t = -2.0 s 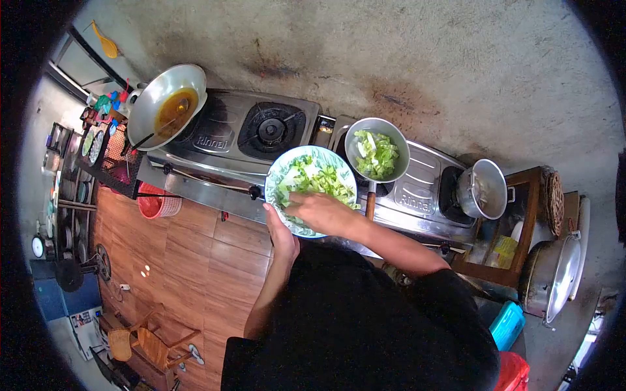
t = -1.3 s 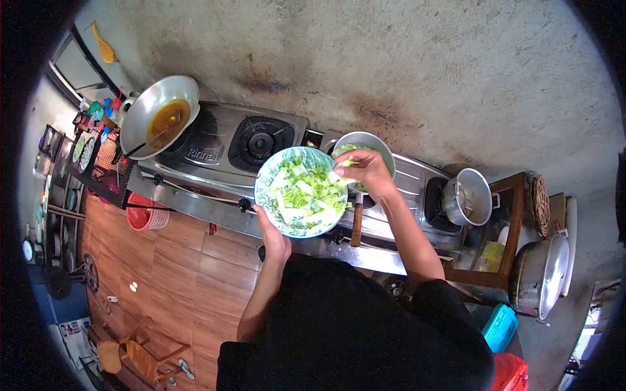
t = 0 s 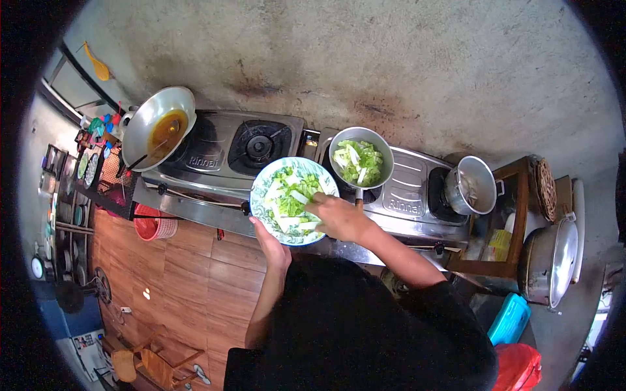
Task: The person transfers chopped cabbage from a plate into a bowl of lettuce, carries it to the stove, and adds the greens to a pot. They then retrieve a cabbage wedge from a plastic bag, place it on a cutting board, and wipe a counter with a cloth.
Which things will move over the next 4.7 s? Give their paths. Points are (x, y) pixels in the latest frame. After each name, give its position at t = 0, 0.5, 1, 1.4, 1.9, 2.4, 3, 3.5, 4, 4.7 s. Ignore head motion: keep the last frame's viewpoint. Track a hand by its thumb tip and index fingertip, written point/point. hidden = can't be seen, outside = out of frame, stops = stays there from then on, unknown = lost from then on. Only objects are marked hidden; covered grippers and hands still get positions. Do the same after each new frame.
green patterned plate: (294, 200) (295, 199) (295, 197) (283, 205) (237, 228) (154, 285) (140, 289) (149, 278) (180, 252) (256, 220)
chopped cabbage: (294, 199) (295, 198) (298, 196) (285, 203) (238, 228) (153, 284) (138, 290) (145, 275) (181, 250) (256, 218)
left hand: (249, 217)/(265, 202) (250, 217)/(268, 200) (249, 214)/(267, 196) (239, 228)/(255, 209) (205, 263)/(216, 240) (146, 314)/(151, 293) (138, 318)/(141, 302) (139, 304)/(147, 287) (156, 280)/(167, 260) (218, 247)/(231, 227)
right hand: (320, 226)/(309, 208) (314, 215)/(307, 203) (351, 161)/(350, 151) (367, 137)/(366, 131) (259, 227)/(252, 213) (150, 284)/(145, 280) (130, 301)/(129, 297) (144, 290)/(141, 287) (169, 240)/(161, 237) (265, 204)/(263, 198)

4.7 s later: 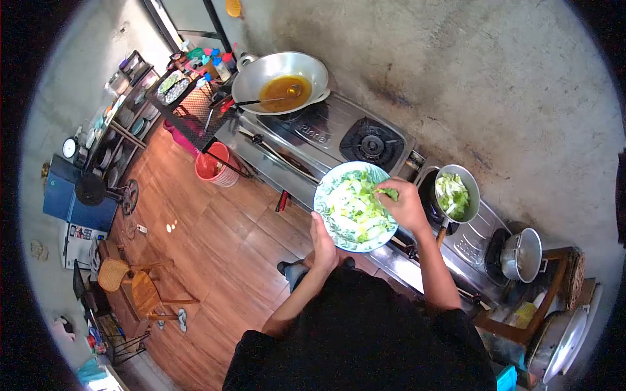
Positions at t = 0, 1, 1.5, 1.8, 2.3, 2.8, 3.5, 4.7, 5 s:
green patterned plate: (357, 206) (369, 212) (369, 212) (359, 210) (358, 212) (341, 215) (292, 201) (189, 112) (194, 92)
chopped cabbage: (358, 204) (371, 209) (371, 211) (361, 209) (358, 210) (337, 214) (290, 202) (190, 109) (196, 89)
left hand: (311, 213)/(326, 203) (323, 214)/(340, 205) (324, 213)/(341, 205) (313, 216)/(328, 204) (316, 224)/(327, 213) (314, 237)/(317, 223) (280, 231)/(278, 218) (166, 121)/(175, 117) (174, 96)/(182, 95)
right hand: (379, 195)/(379, 189) (398, 201)/(396, 198) (427, 189)/(424, 185) (454, 189)/(457, 184) (452, 183)/(453, 184) (350, 219)/(343, 197) (296, 206)/(283, 197) (179, 120)/(174, 110) (187, 96)/(183, 85)

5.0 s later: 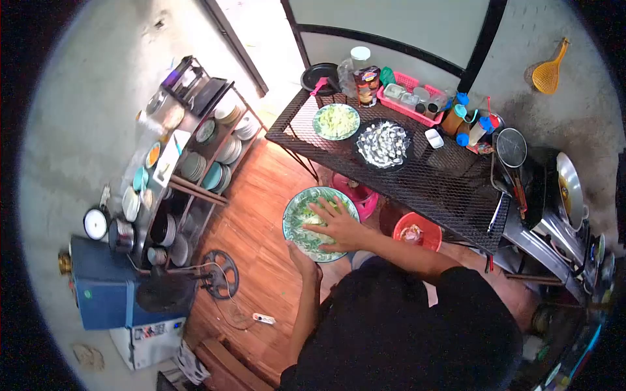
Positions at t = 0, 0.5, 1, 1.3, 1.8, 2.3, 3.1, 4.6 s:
green patterned plate: (321, 224) (305, 156) (306, 122) (302, 124) (284, 133) (287, 134) (288, 135) (306, 121)
chopped cabbage: (321, 217) (309, 161) (317, 143) (312, 139) (292, 141) (297, 142) (299, 144) (341, 126)
left hand: (285, 241)/(296, 228) (274, 159)/(287, 157) (285, 116)/(293, 120) (283, 115)/(291, 121) (264, 123)/(274, 129) (266, 124)/(275, 130) (267, 126)/(277, 131) (290, 111)/(295, 116)
right hand: (321, 246)/(303, 226) (306, 165)/(298, 151) (316, 131)/(313, 120) (306, 127)/(308, 117) (278, 132)/(288, 117) (304, 118)/(308, 115) (323, 127)/(324, 124) (313, 130)/(315, 127)

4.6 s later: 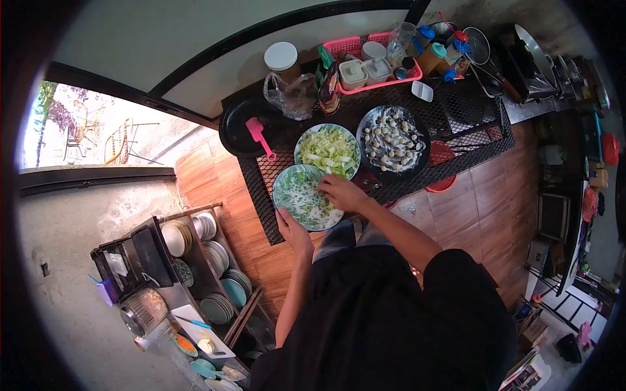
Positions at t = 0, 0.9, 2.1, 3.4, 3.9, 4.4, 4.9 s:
green patterned plate: (308, 197) (310, 198) (307, 199) (287, 212) (282, 207) stops
left hand: (280, 209)/(282, 203) (279, 208)/(284, 200) (277, 210)/(280, 203) (261, 230)/(267, 220) (262, 227)/(269, 220) (271, 228)/(275, 228) (271, 237)/(280, 247)
right hand: (325, 196)/(322, 191) (321, 200)/(316, 195) (325, 184)/(320, 180) (335, 181)/(335, 180) (347, 175)/(346, 177) (349, 178)/(349, 187) (347, 168)/(348, 181)

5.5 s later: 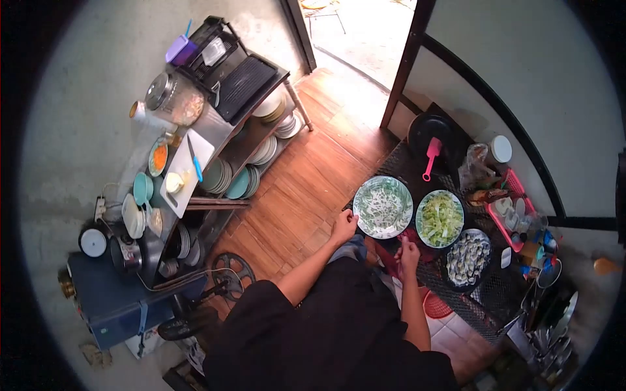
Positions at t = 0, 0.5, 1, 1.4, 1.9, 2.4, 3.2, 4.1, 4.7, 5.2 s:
green patterned plate: (382, 207) (389, 245) (424, 346) (426, 387) outside outside outside outside outside outside
left hand: (355, 215)/(352, 219) (365, 259)/(365, 257) (421, 344)/(430, 335) (432, 384)/(437, 380) outside/(460, 390) outside outside outside outside outside
right hand: (407, 236)/(402, 245) (402, 270)/(401, 264) (417, 373)/(413, 368) outside outside outside outside outside outside outside

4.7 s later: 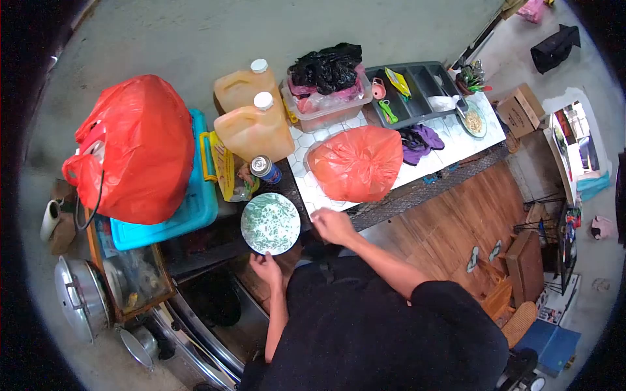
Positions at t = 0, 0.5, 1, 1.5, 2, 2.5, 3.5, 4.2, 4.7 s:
translucent orange-red plastic bag: (356, 163) (356, 161) (361, 158) (363, 155) (365, 157) (364, 149) (360, 161) (370, 161) (370, 161)
white cabbage wedge: hidden hidden hidden hidden hidden hidden hidden (433, 222) (470, 360)
left hand: (269, 249)/(262, 248) (368, 163)/(366, 146) (357, 178)/(350, 164) (350, 180)/(342, 167) (332, 178)/(325, 167) (365, 162)/(333, 124) (361, 169)/(333, 128) (378, 195)/(366, 159) (461, 364)/(476, 360)
right hand: (318, 219)/(316, 215) (378, 158)/(373, 152) (389, 146)/(390, 140) (398, 153)/(398, 149) (407, 135)/(404, 124) (373, 138)/(373, 139) (355, 155)/(350, 141) (454, 212)/(430, 202) (476, 361)/(483, 350)

